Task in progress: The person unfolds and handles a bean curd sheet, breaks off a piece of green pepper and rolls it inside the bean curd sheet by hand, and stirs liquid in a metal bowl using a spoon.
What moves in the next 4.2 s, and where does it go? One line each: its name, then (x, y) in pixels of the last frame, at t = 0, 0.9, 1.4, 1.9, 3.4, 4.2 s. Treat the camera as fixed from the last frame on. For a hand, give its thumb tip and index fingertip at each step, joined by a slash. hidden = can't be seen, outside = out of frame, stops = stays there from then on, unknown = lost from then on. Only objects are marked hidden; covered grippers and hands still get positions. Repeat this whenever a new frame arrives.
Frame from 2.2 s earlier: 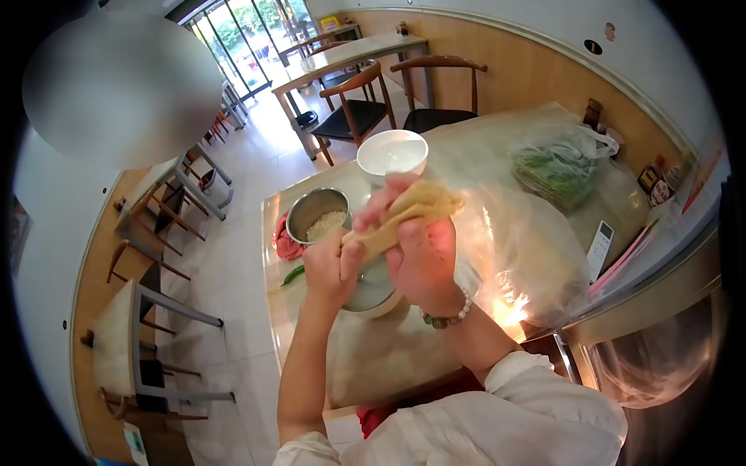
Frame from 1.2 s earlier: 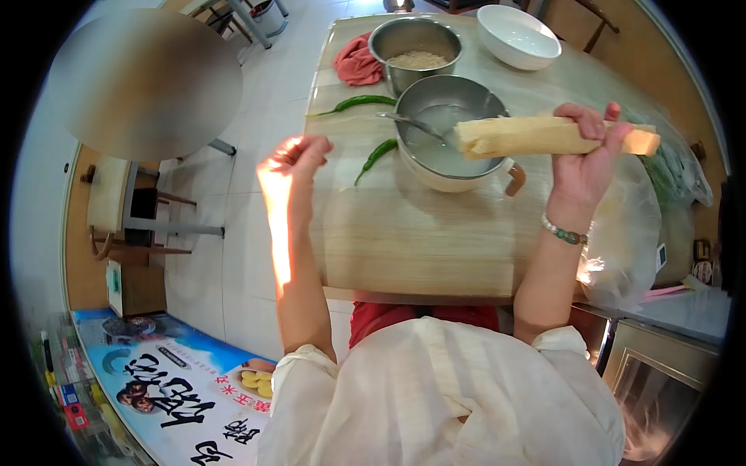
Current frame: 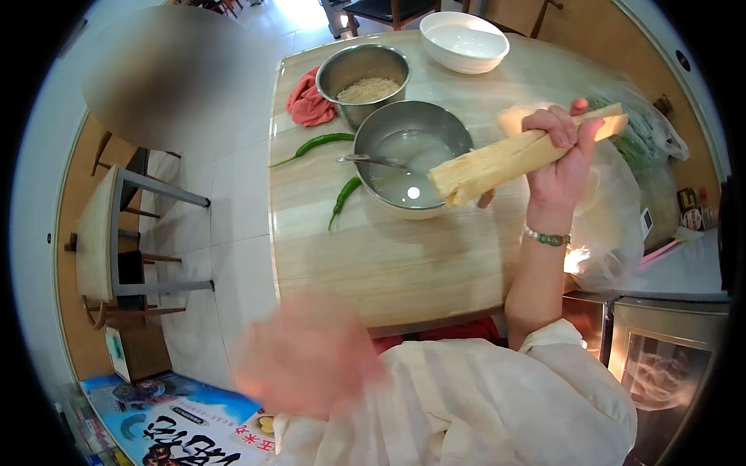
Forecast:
rolled yellow bean curd sheet: (530, 151) (498, 137) (419, 159) hidden (527, 170) (525, 174)
short green chili pepper: (343, 198) (343, 198) (343, 198) hidden (314, 185) (496, 229)
left hand: (335, 345)/(347, 343) (304, 281)/(308, 283) (298, 278)/(302, 279) unknown
right hand: (603, 125)/(582, 107) (561, 100)/(551, 99) (542, 85)/(532, 80) unknown

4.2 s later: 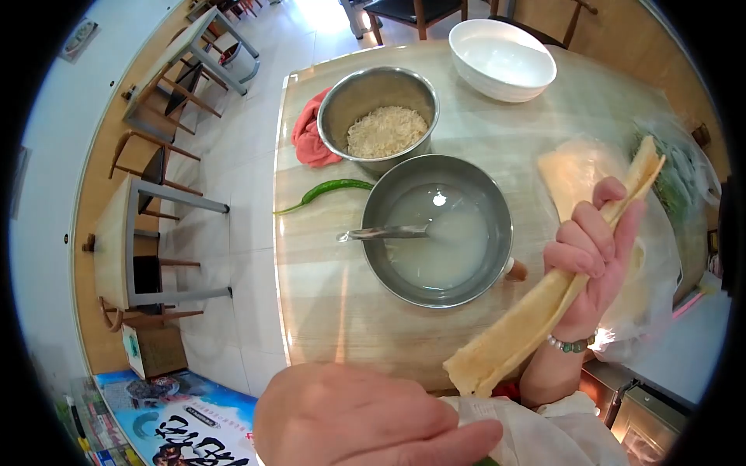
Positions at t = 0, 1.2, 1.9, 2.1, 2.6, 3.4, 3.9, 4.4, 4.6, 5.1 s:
rolled yellow bean curd sheet: (565, 283) (574, 287) (573, 287) (573, 285) (567, 276) (571, 277) (566, 277) (582, 267) stops
short green chili pepper: (486, 461) hidden hidden (466, 378) (322, 219) (333, 276) stops
left hand: (473, 438)/(497, 405) (433, 395)/(451, 358) (429, 396)/(456, 367) (422, 358)/(437, 328) (326, 229)/(324, 216) unknown
right hand: (634, 202)/(621, 184) (640, 206)/(625, 190) (637, 204)/(624, 199) (639, 207)/(628, 194) (642, 206)/(629, 189) (661, 220)/(647, 211) (659, 220)/(644, 214) (669, 219)/(657, 214) stops

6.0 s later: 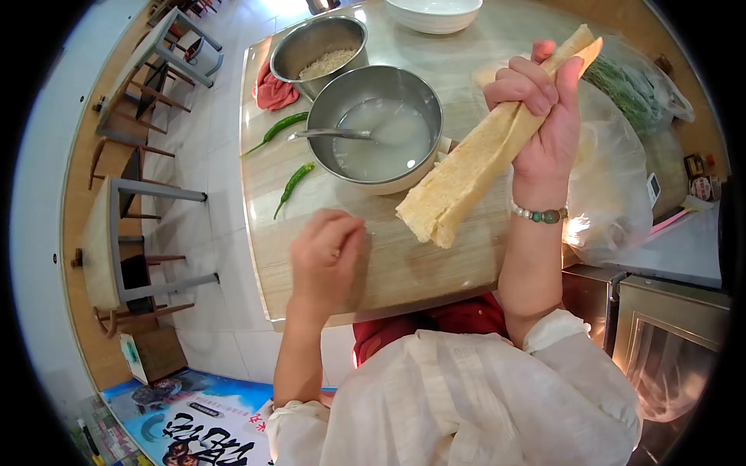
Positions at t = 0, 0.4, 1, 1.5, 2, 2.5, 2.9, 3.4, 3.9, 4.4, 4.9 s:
rolled yellow bean curd sheet: (506, 133) (501, 129) (498, 130) (498, 133) (503, 130) (491, 132) (480, 135) (496, 136) (506, 133) (508, 131) (507, 121)
metal spoon: (344, 134) (344, 134) (344, 134) (344, 134) (344, 134) (344, 134) (353, 136) (319, 123) (365, 132) (337, 111) (328, 90)
left hand: (355, 228)/(357, 222) (366, 241)/(368, 238) (341, 145)/(342, 139) (364, 239)/(365, 234) (343, 205)/(343, 205) (306, 131)/(299, 114) (315, 122)/(314, 120) (288, 128)/(301, 125) (308, 122)/(327, 123) (230, 106)/(263, 100) (175, 40)/(205, 35)
right hand: (579, 63)/(555, 47) (570, 61)/(548, 48) (565, 59)/(541, 46) (572, 61)/(548, 46) (570, 62)/(548, 50) (556, 60)/(529, 46) (533, 56)/(510, 47) (549, 59)/(528, 43) (559, 59)/(539, 38) (561, 61)/(538, 42) (556, 65)/(533, 52)

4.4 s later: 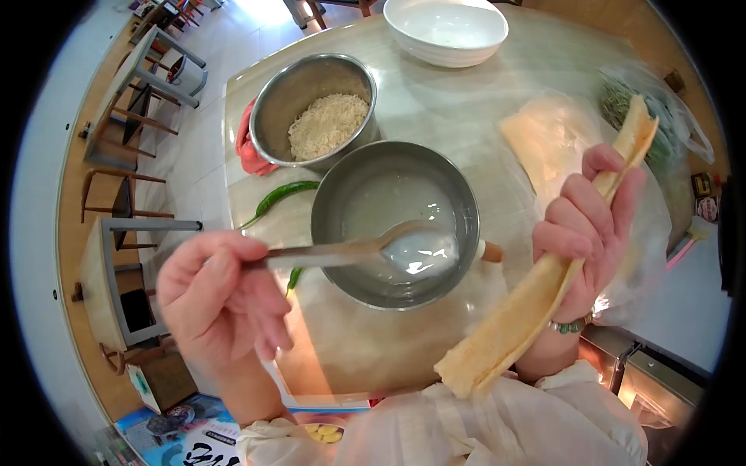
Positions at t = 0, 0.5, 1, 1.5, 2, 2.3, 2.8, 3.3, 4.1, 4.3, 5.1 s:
rolled yellow bean curd sheet: (559, 268) (557, 244) (552, 254) (549, 260) (553, 256) (554, 247) (549, 242) (530, 230) hidden outside (537, 423)
metal spoon: (356, 252) (337, 214) (320, 178) (329, 237) (337, 235) (339, 228) (341, 215) (360, 254) hidden hidden hidden
left hand: (209, 254)/(251, 240) (85, 267)/(120, 250) (237, 265)/(235, 241) (268, 248)/(287, 248) (192, 231)/(227, 235) (85, 283)/(127, 271) (237, 232)/(266, 232) (272, 305)/(243, 267) (434, 287)/(437, 220) (482, 343)/(478, 309) (511, 302)/(495, 290)
right hand: (631, 170)/(622, 162) (619, 163)/(603, 153) (615, 160)/(601, 154) (621, 168)/(607, 159) (618, 166)/(607, 160) (618, 167)/(606, 155) (619, 166)/(604, 144) (625, 174)/(604, 153) unknown

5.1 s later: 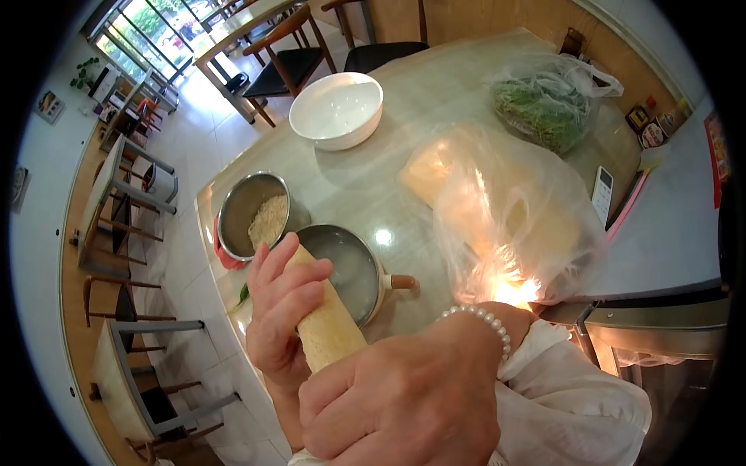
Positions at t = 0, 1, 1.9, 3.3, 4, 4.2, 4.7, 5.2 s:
rolled yellow bean curd sheet: (342, 355) (338, 365) (348, 233) (437, 150) (439, 144) (449, 150) (457, 153) (453, 143)
metal spoon: hidden hidden hidden (309, 308) (278, 337) (308, 324) (287, 304) (272, 289)
left hand: (340, 299)/(318, 293) (322, 317)/(317, 291) (267, 307)/(249, 269) (254, 321)/(265, 319) (160, 332)/(168, 335) (143, 324)/(156, 327) (145, 336)/(164, 331) (235, 333)/(238, 324)
right hand: outside outside (393, 141)/(349, 170) (492, 79)/(487, 90) (457, 60)/(470, 101) (465, 52)/(474, 92) (469, 47)/(476, 95) (472, 37)/(472, 92)

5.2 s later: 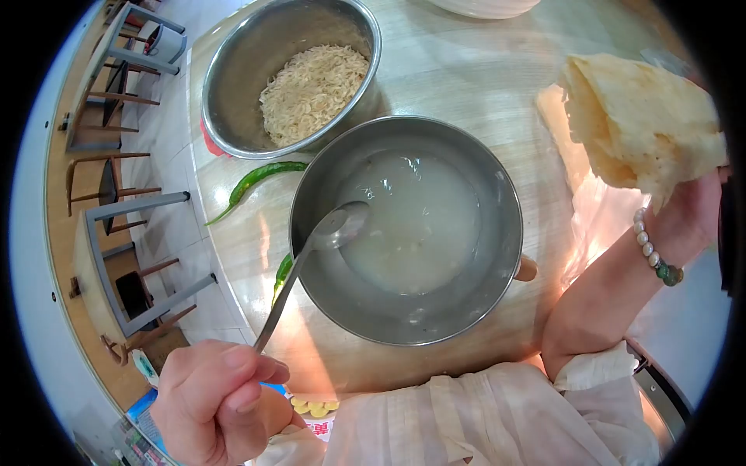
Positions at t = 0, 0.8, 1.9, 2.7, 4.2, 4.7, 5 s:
rolled yellow bean curd sheet: (653, 122) (654, 136) (683, 168) (717, 207) (723, 244) (722, 247) (707, 209)
short green chili pepper: (281, 277) (281, 277) (281, 277) (281, 277) (229, 361) outside hidden
metal spoon: (303, 256) (311, 404) (338, 279) stops

